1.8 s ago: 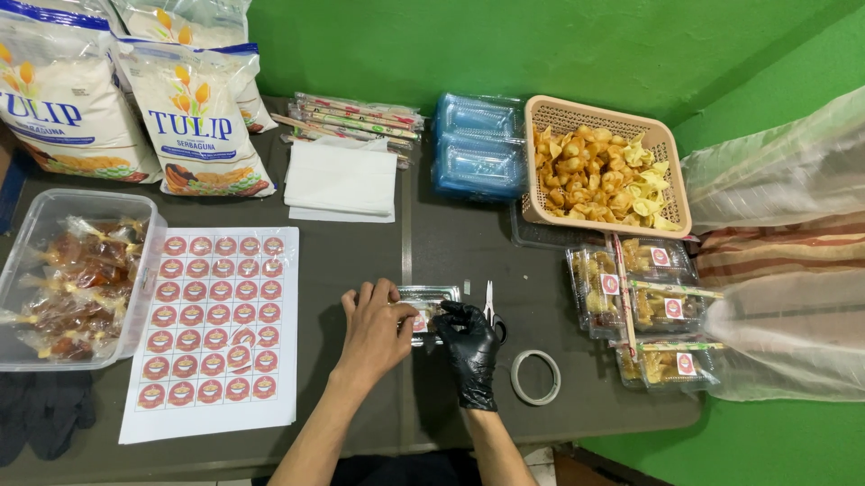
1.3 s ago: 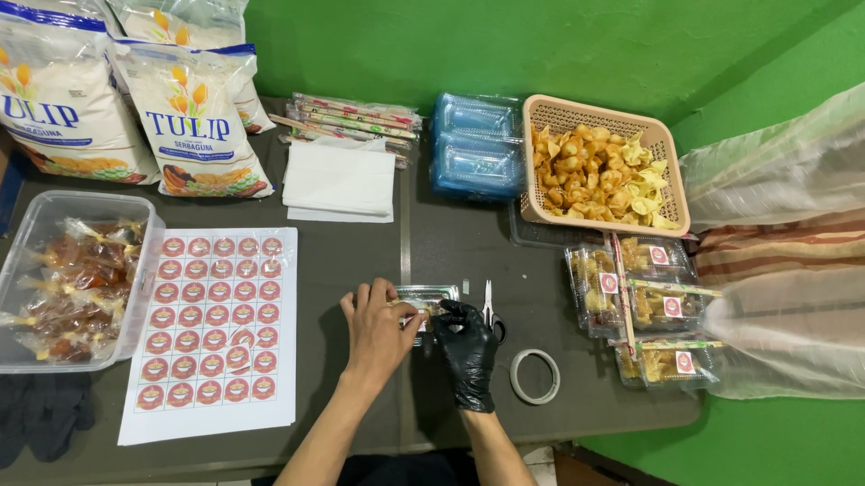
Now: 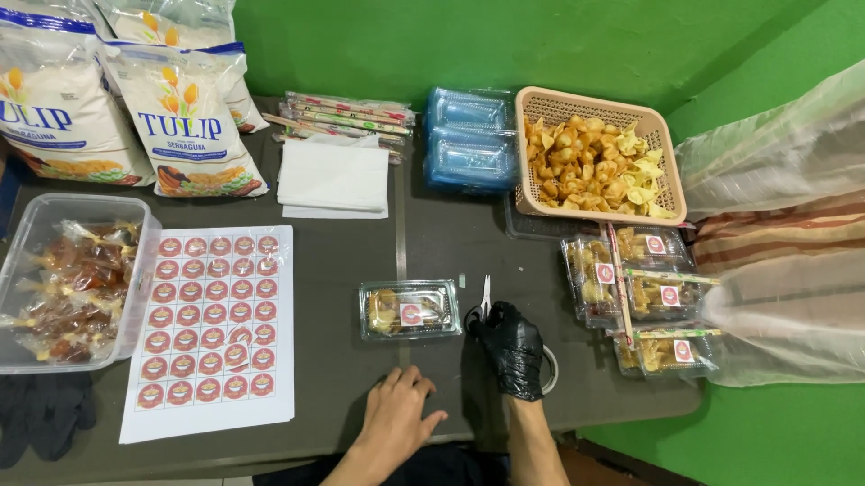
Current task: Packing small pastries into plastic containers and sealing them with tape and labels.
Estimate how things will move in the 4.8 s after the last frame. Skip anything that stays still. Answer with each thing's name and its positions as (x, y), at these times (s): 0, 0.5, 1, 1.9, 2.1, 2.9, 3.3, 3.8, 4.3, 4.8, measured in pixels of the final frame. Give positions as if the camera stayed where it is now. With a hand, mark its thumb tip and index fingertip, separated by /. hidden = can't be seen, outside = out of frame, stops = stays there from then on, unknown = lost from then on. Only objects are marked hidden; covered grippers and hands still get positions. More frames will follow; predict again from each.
small black-handled scissors: (485, 305) (489, 306) (480, 388) (447, 400) (444, 399) (440, 400) (428, 415) (490, 303) stops
left hand: (444, 412)/(429, 391) (437, 400)/(433, 401) (428, 378)/(433, 369) (425, 377)/(427, 368) (423, 378)/(425, 368) (420, 378)/(416, 372) (402, 368)/(401, 361) (396, 358)/(394, 352) (413, 359)/(408, 354) (409, 339)/(396, 321)
right hand: (479, 319)/(489, 308) (491, 318)/(491, 307) (474, 415)/(459, 385) (445, 409)/(430, 408) (444, 411)/(429, 408) (446, 416)/(432, 404) (457, 431)/(440, 417) (483, 322)/(491, 302) (431, 347)/(427, 307) (420, 332)/(426, 302)

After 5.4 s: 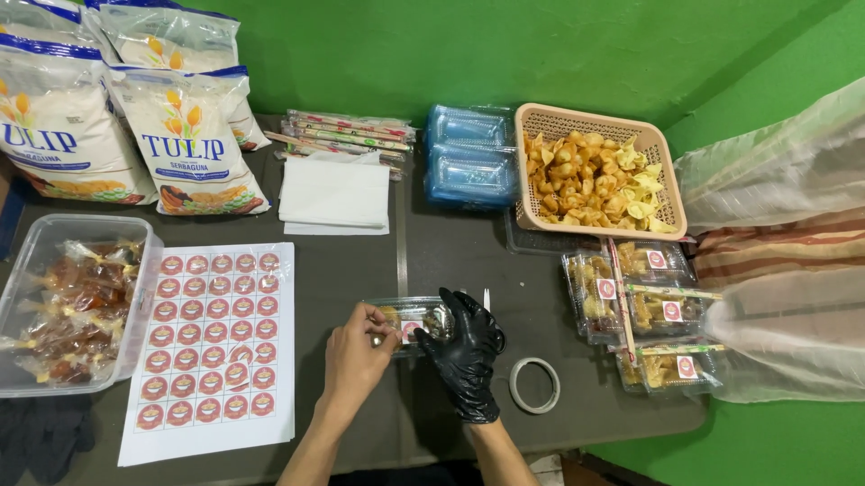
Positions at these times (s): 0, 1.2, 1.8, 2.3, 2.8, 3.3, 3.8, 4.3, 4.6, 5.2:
left hand: (399, 334)/(382, 329) (402, 335)/(395, 319) (393, 325)/(389, 310) (392, 329)/(370, 304) (398, 328)/(345, 297) (384, 327)/(353, 297) (353, 336)/(340, 320) (344, 340)/(340, 328) (342, 338)/(343, 331) (340, 338)/(348, 334)
right hand: (417, 325)/(445, 292) (405, 337)/(437, 288) (403, 333)/(438, 278) (402, 332)/(436, 281) (404, 329)/(438, 284) (421, 328)/(449, 288) (423, 204)/(425, 195) (352, 138)/(339, 131) (357, 141)/(347, 133) (368, 144)/(350, 130)

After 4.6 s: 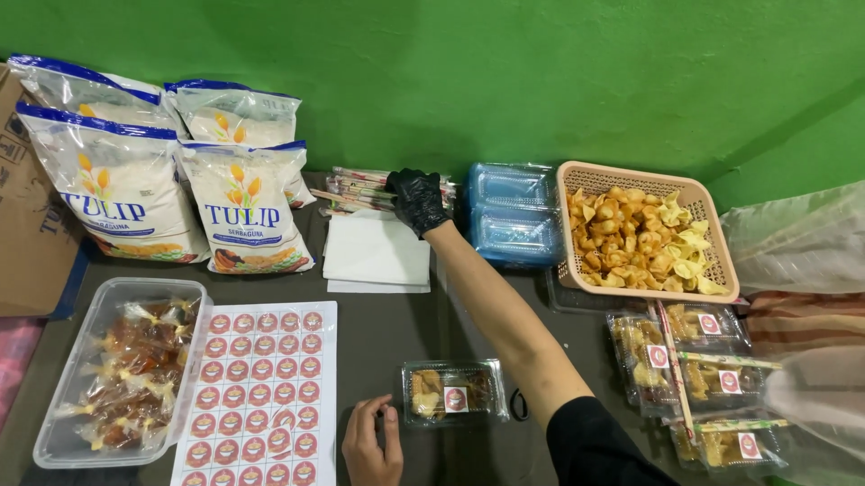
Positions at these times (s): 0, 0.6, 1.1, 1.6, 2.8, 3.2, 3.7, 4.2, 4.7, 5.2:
wrapped pair of chopsticks: hidden hidden hidden hidden (375, 201) (373, 194) (372, 198) (373, 194) (391, 172) (469, 419)
left hand: (389, 409)/(389, 400) (387, 410)/(393, 403) (389, 410)/(394, 404) (388, 412)/(395, 406) (387, 413)/(397, 410) (388, 414)/(397, 412) (390, 413)/(398, 411) (388, 414)/(398, 412) (384, 413)/(392, 406) (403, 426)/(444, 432)
right hand: (399, 198)/(390, 191) (409, 200)/(392, 187) (368, 202)/(361, 200) (370, 204)/(367, 196) (381, 205)/(377, 196) (373, 197)/(368, 190) (355, 201)/(361, 195) (360, 194)/(360, 188) (382, 177)/(380, 164) (464, 415)/(449, 392)

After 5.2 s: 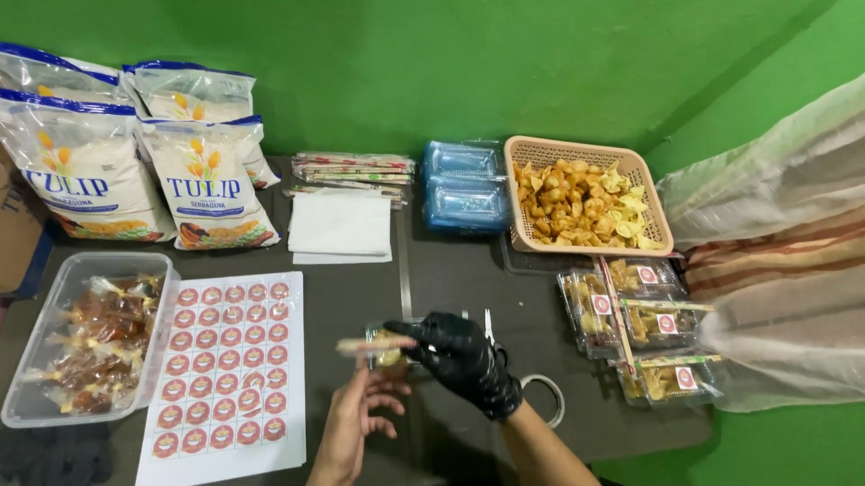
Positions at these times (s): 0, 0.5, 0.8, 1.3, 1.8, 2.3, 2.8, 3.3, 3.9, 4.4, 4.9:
wrapped pair of chopsticks: (412, 343) (455, 434) (454, 417) (448, 411) (443, 414) (443, 383) (431, 335) stops
left hand: (359, 364)/(400, 373) (439, 427)/(441, 436) (429, 405)/(433, 410) (430, 404)/(420, 398) (426, 404)/(413, 388) (419, 372)/(412, 362) (412, 332)/(415, 315) (411, 332)/(420, 310) (414, 328)/(416, 303) (413, 328)/(411, 332) (417, 327)/(408, 336)
right hand: (408, 341)/(393, 320) (447, 425)/(433, 419) (445, 412)/(434, 397) (444, 402)/(431, 384) (437, 405)/(423, 390) (453, 379)/(440, 365) (450, 329)/(450, 319) stops

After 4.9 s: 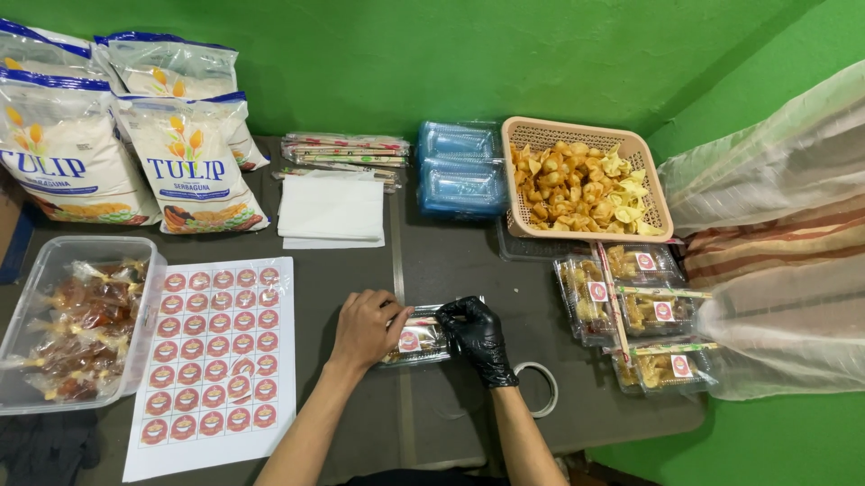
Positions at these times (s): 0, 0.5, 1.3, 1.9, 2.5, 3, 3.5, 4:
clear plastic pastry container with red label: (412, 335) (412, 335) (415, 335) (511, 328) (668, 278) (659, 266) (662, 265) (676, 262)
wrapped pair of chopsticks: (419, 321) (406, 323) (415, 319) (512, 311) (677, 260) (668, 250) (670, 250) (684, 248)
left hand: (409, 310)/(400, 318) (350, 304)/(351, 297) (370, 356)/(366, 349) (468, 357)/(463, 344) (640, 291)/(637, 288) (638, 288)/(633, 287) (638, 279)/(639, 289) (579, 296)/(575, 289)
right hand: (444, 313)/(446, 305) (465, 301)/(462, 295) (453, 343)/(461, 350) (564, 342)/(559, 330) (710, 282)/(715, 281) (697, 273)/(701, 274) (705, 272)/(709, 274) (732, 280)/(742, 271)

